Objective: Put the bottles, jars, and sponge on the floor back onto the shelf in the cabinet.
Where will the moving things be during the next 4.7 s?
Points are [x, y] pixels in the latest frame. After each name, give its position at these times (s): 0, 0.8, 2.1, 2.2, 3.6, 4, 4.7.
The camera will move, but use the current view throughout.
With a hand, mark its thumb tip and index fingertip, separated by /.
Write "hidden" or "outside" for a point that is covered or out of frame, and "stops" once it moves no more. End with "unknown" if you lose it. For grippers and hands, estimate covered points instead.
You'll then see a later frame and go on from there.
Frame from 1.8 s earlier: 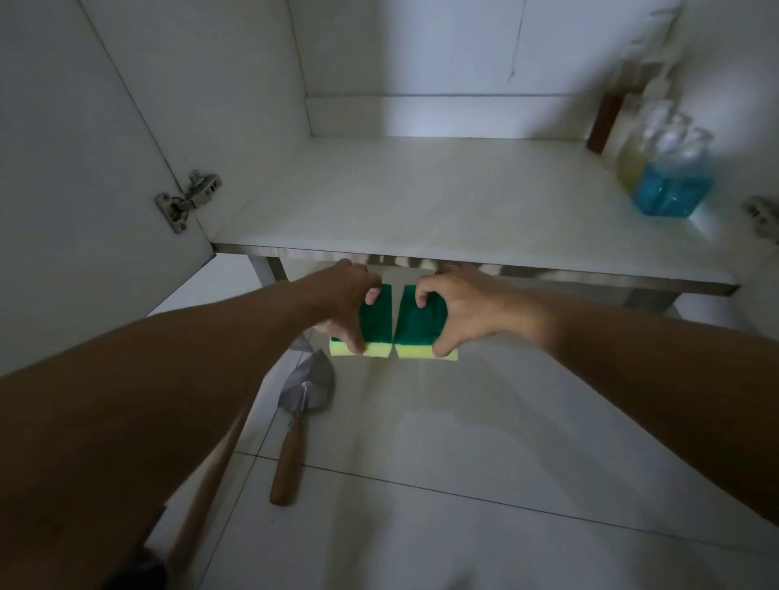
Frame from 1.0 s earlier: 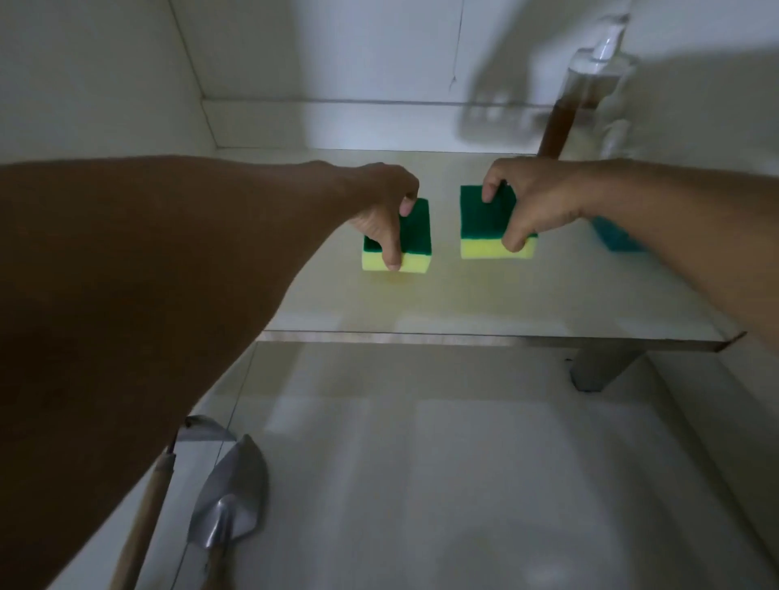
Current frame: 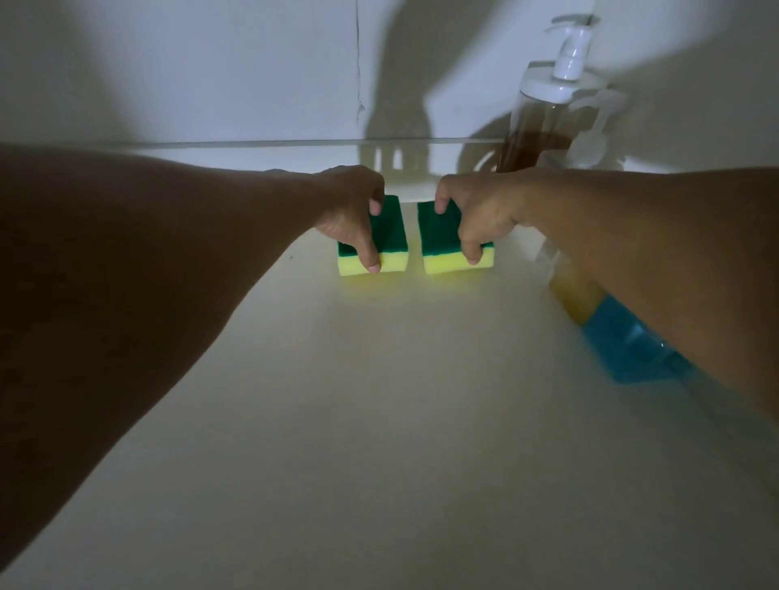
green and yellow sponge: [372, 236] [411, 216] [407, 202] stops
green and yellow sponge: [455, 237] [465, 212] [470, 219] stops
left hand: [387, 270]/[380, 212] [391, 225]/[398, 217] outside/[57, 587] outside outside outside unknown
right hand: [469, 265]/[440, 212] [485, 207]/[466, 204] [229, 521]/[242, 476] outside outside outside unknown

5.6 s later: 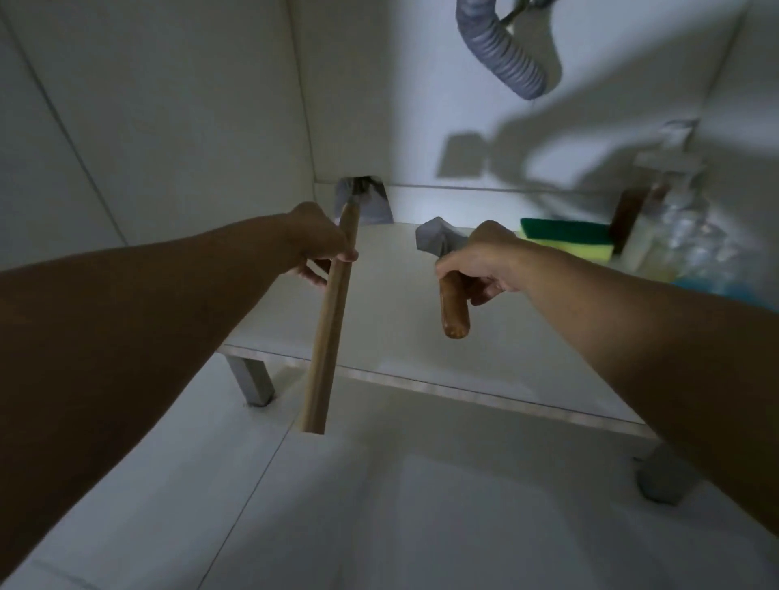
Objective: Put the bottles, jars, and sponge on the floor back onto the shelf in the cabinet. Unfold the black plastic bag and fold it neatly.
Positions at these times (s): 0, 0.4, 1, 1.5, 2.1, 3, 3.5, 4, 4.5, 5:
small hoe with long wooden handle: [336, 298] [410, 265] [432, 264] [434, 259] [436, 257] [442, 247] stops
trowel with wooden handle: [448, 270] [492, 263] [492, 266] [492, 262] [492, 260] [498, 248] stops
left hand: [355, 259]/[348, 257] [433, 234]/[426, 230] [454, 233]/[442, 235] [456, 229]/[442, 230] [450, 237]/[433, 246] [391, 319]/[368, 318] outside/[85, 566] outside outside outside
right hand: [435, 275]/[450, 265] [480, 263]/[495, 255] [484, 255]/[506, 251] [485, 244]/[506, 250] [491, 239]/[508, 253] [433, 290]/[450, 296] [209, 496]/[239, 486] outside outside outside

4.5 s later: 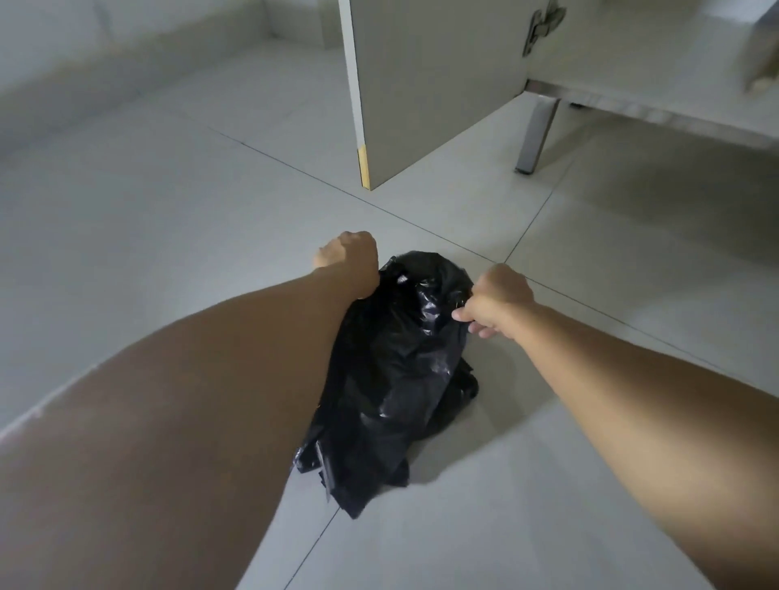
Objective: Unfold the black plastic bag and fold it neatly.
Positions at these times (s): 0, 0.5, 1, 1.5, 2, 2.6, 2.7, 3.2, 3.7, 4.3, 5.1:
black plastic bag: [392, 371] [397, 357] [372, 367] [363, 389] [386, 365] [385, 358] [386, 356] [399, 286] [421, 324] stops
bunch of black plastic bags: [383, 395] [375, 398] [350, 415] [360, 438] [360, 429] [339, 421] [339, 422] [353, 441] [402, 418] stops
left hand: [362, 273]/[364, 261] [340, 270]/[353, 264] [301, 285]/[311, 279] [443, 409]/[415, 386] [382, 305]/[391, 301] [272, 285]/[269, 286] [276, 274]/[265, 285] [237, 210]/[235, 194] [317, 365]/[300, 354] [324, 298]/[295, 302] [300, 347]/[299, 327]
right hand: [456, 313]/[472, 311] [483, 274]/[492, 293] [462, 327]/[484, 330] [462, 313]/[460, 324] [527, 328]/[511, 319] [466, 296]/[484, 304] [468, 292]/[481, 303] [513, 248]/[522, 230] [508, 407]/[504, 396] [518, 315]/[516, 320] [544, 306]/[546, 294]

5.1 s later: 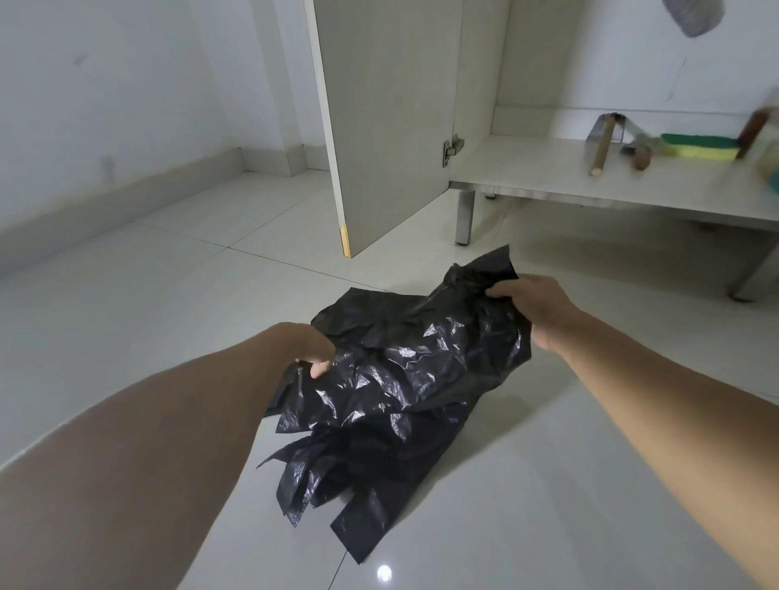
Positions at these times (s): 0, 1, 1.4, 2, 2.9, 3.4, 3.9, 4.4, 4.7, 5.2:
black plastic bag: [408, 353] [504, 388] [663, 276] outside [644, 456] [637, 474] [629, 460] stops
left hand: [316, 366]/[311, 356] [464, 306]/[445, 312] [560, 137]/[536, 141] [660, 107]/[665, 139] [515, 440]/[495, 414] [523, 464]/[512, 427] [596, 526]/[571, 466] [573, 514]/[552, 457] [573, 514]/[552, 457] [588, 512]/[571, 457]
right hand: [486, 299]/[485, 292] [641, 253]/[640, 247] outside outside outside outside [657, 549]/[670, 508] [671, 554]/[693, 516] [632, 555]/[645, 513] [705, 570]/[722, 532]

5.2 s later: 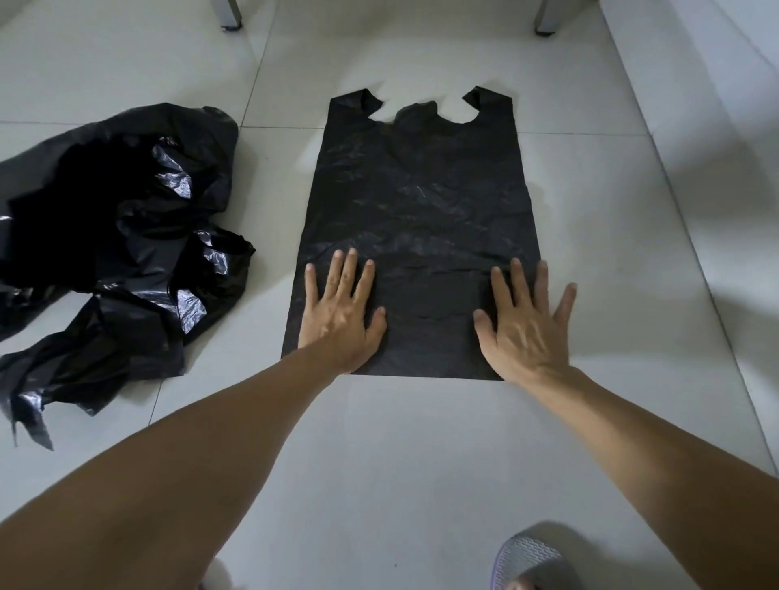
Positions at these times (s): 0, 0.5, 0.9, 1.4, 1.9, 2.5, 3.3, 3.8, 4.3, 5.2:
black plastic bag: [420, 241] [421, 238] [423, 241] [422, 242] [425, 243] [422, 247] [422, 245] [427, 224] [422, 211] [427, 231]
left hand: [383, 302]/[368, 256] [385, 270]/[369, 227] [391, 236]/[376, 193] [392, 223]/[378, 188] [421, 208]/[413, 173] [382, 185]/[361, 154] [387, 162]/[364, 132] stops
right hand: [480, 310]/[499, 273] [437, 268]/[451, 233] [438, 266]/[452, 233] [428, 227]/[435, 194] [458, 220]/[478, 189] [441, 201]/[462, 169] [457, 164]/[476, 140] [383, 100]/[381, 94] [346, 41]/[343, 31] [485, 103]/[521, 96]

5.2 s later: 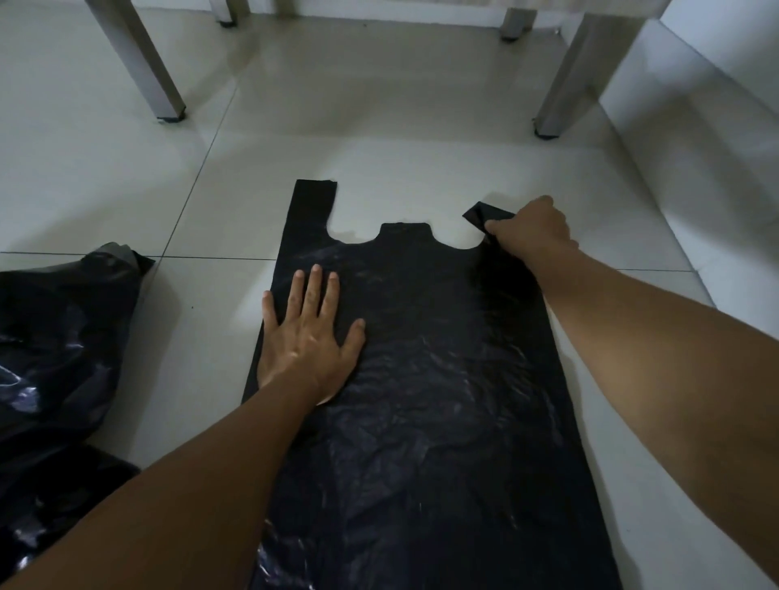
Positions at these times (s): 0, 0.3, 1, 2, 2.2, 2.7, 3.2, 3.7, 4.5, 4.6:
black plastic bag: [420, 401] [420, 402] [421, 403] [420, 408] [418, 413] [415, 432] [416, 442] [417, 448] [410, 485] [407, 481]
left hand: [360, 316]/[329, 266] [359, 315]/[330, 267] [360, 316]/[331, 267] [359, 317]/[330, 268] [358, 318]/[329, 268] [345, 315]/[324, 290] [389, 430]/[374, 364] [358, 475]/[307, 402] outside/[340, 534] outside/[330, 539]
right hand: [489, 227]/[532, 217] [486, 213]/[503, 203] [488, 214]/[509, 220] [453, 287]/[473, 250] [451, 291]/[473, 252] [480, 328]/[498, 286] [430, 420]/[444, 360] [441, 456]/[457, 384] outside/[468, 521] outside/[466, 531]

